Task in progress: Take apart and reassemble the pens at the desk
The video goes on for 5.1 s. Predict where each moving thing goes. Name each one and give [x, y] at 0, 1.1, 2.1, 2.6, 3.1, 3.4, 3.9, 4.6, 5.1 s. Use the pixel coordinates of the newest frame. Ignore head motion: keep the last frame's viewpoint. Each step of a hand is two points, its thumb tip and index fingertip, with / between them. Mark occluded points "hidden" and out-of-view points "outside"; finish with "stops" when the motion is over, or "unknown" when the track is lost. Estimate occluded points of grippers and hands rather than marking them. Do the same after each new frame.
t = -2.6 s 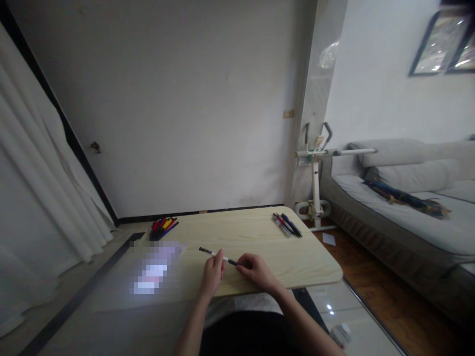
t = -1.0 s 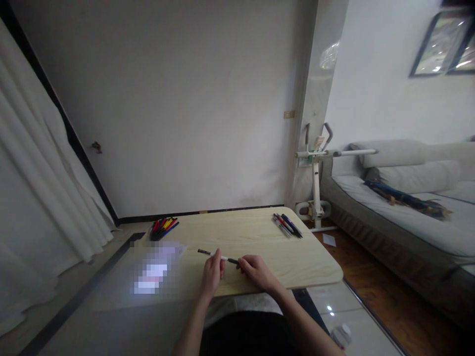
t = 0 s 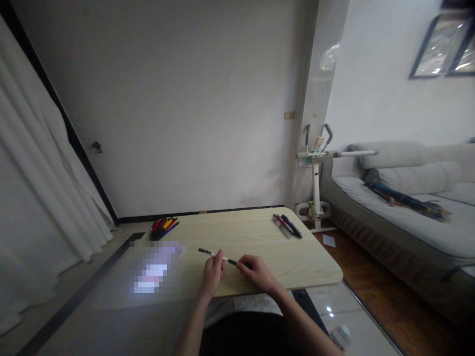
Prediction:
left hand: [223, 251]/[223, 269] [222, 251]/[223, 271] [223, 251]/[223, 270] [222, 252]/[223, 270] [222, 252]/[227, 267] [222, 252]/[230, 263] stops

